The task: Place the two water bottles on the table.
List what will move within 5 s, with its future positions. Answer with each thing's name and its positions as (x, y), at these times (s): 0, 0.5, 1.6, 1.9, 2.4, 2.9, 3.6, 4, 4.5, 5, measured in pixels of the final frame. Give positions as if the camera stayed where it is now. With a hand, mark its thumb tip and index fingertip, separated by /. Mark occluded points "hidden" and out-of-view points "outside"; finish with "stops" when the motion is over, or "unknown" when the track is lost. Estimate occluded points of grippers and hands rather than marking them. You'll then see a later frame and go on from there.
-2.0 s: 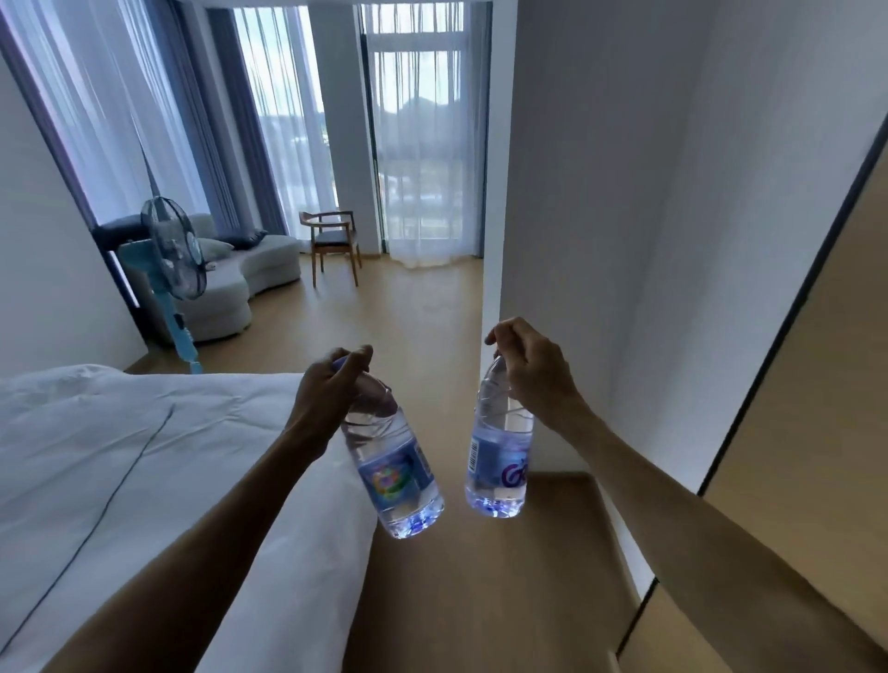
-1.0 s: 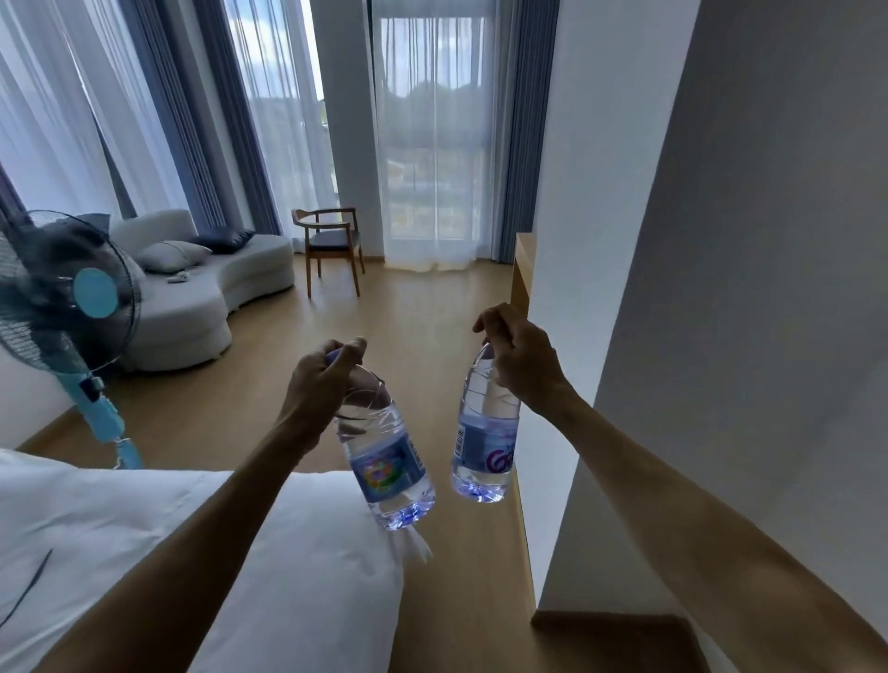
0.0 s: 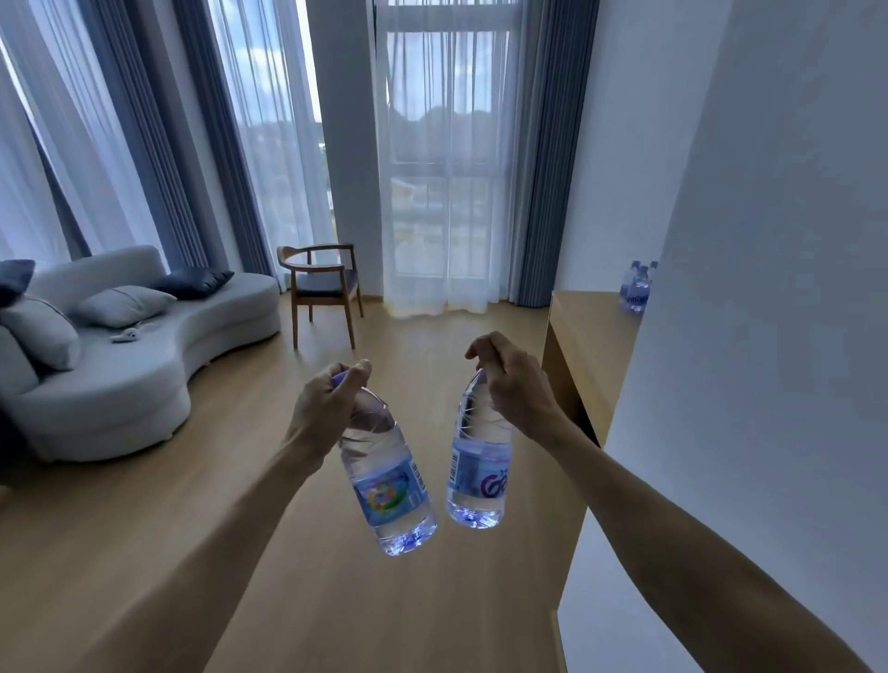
clear water bottle with blue label: (384, 475) (407, 340) (487, 244) (518, 234) (580, 233) (601, 250) (613, 250) (615, 252) (627, 252) (624, 244)
clear water bottle with blue label: (480, 451) (471, 332) (516, 244) (544, 240) (603, 245) (622, 267) (626, 271) (628, 279) (639, 276) (636, 269)
left hand: (368, 360)/(369, 385) (401, 273)/(401, 290) (491, 217)/(488, 227) (530, 217)/(525, 227) (599, 227)/(593, 238) (628, 261)/(620, 267) (634, 277)/(633, 279) (630, 278)/(639, 277) (647, 276)/(656, 274) (647, 269)/(661, 267)
right hand: (480, 341)/(469, 357) (476, 271)/(469, 281) (530, 219)/(525, 225) (565, 223)/(558, 227) (630, 234)/(623, 238) (651, 266)/(646, 270) (639, 277)/(644, 280) (636, 291)/(645, 289) (654, 285)/(659, 285) (647, 278)/(662, 277)

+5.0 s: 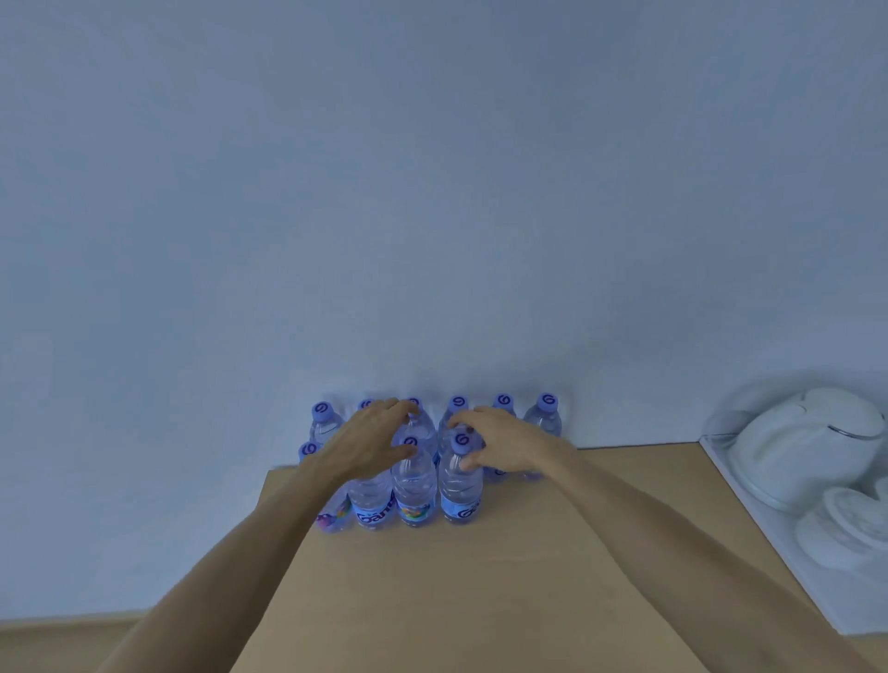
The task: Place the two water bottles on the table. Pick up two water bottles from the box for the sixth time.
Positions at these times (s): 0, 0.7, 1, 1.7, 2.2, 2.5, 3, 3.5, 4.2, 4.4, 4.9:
left hand: (416, 445)/(417, 412) (653, 329)/(671, 305) outside unknown
right hand: (459, 460)/(451, 427) (780, 416)/(793, 394) outside unknown

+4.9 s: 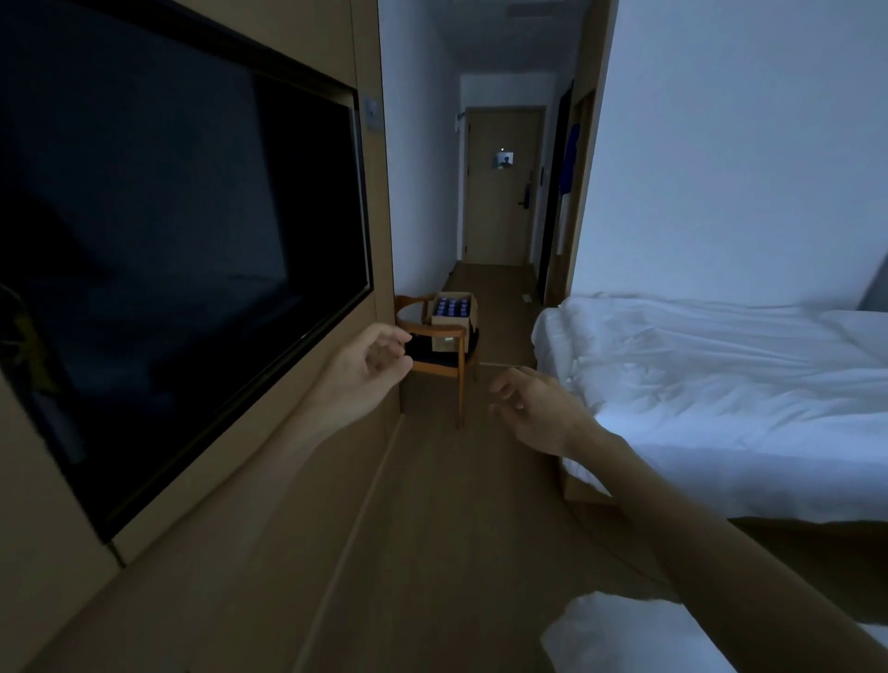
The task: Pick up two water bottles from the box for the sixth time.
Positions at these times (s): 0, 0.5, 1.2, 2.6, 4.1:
left hand: (410, 359)/(414, 340) (413, 283)/(415, 272) (449, 254)/(450, 247) (463, 243)/(464, 240) (452, 300)/(451, 302)
right hand: (489, 407)/(488, 390) (470, 321)/(469, 311) (480, 272)/(482, 268) (481, 253)/(481, 254) (464, 302)/(459, 302)

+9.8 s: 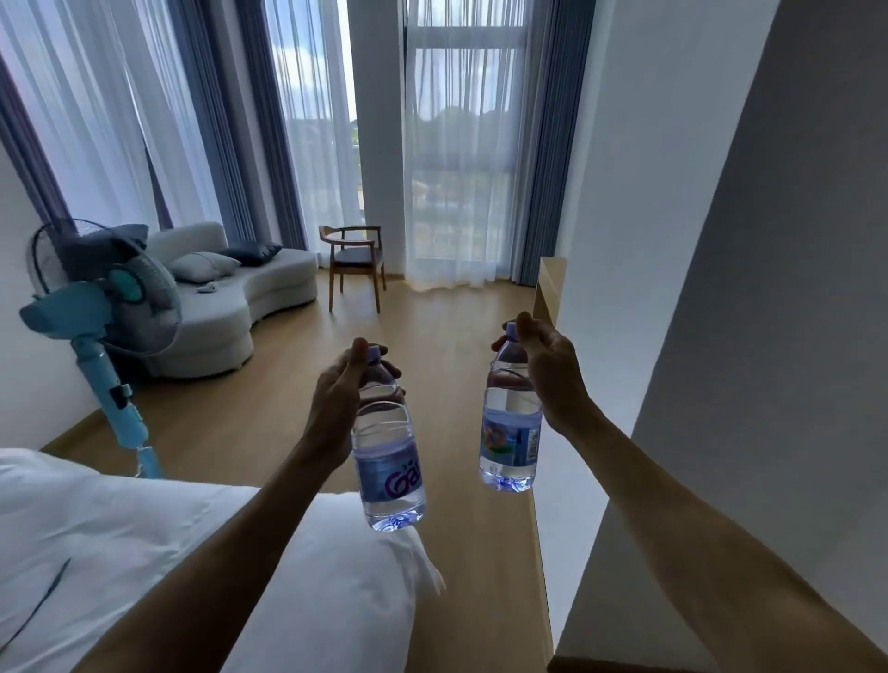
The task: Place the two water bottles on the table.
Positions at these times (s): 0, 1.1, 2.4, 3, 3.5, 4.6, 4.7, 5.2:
clear water bottle with blue label: (386, 448) (426, 272) (460, 227) (491, 219) (538, 220) (603, 252) (606, 253) (609, 257)
clear water bottle with blue label: (511, 416) (480, 265) (496, 223) (521, 220) (563, 229) (611, 254) stops
left hand: (364, 345)/(386, 354) (419, 219)/(426, 228) (457, 194)/(462, 202) (491, 192)/(495, 199) (546, 196)/(549, 203) (609, 245)/(612, 244) (611, 246)/(614, 245) (616, 248)/(620, 248)
right hand: (521, 320)/(504, 330) (481, 218)/(475, 227) (499, 194)/(497, 201) (527, 197)/(526, 204) (578, 208)/(577, 216) (624, 243)/(626, 244) (623, 243)/(625, 245) (619, 249)/(622, 251)

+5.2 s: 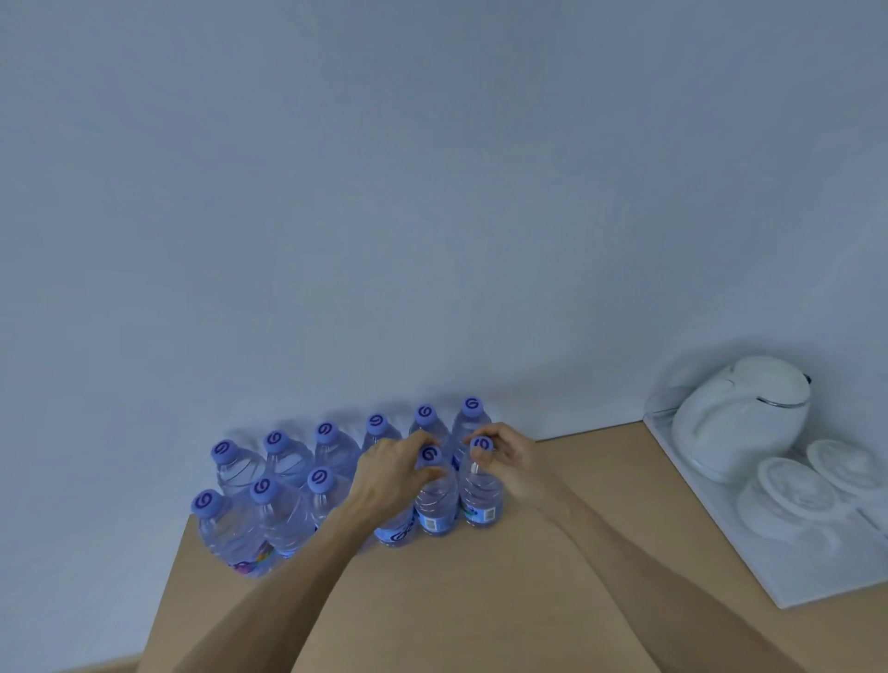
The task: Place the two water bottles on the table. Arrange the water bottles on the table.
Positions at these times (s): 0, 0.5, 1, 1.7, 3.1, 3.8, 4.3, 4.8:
left hand: (442, 461)/(430, 447) (412, 458)/(410, 435) (261, 433)/(266, 419) (233, 461)/(219, 450) (247, 451)/(244, 422) (334, 438)/(318, 430) (331, 441)/(324, 424) (381, 433)/(379, 405)
right hand: (475, 451)/(475, 445) (468, 435)/(469, 429) (377, 411)/(374, 410) (253, 454)/(281, 433) (316, 447)/(314, 412) (371, 438)/(371, 416) (373, 438)/(372, 417) (434, 427)/(427, 391)

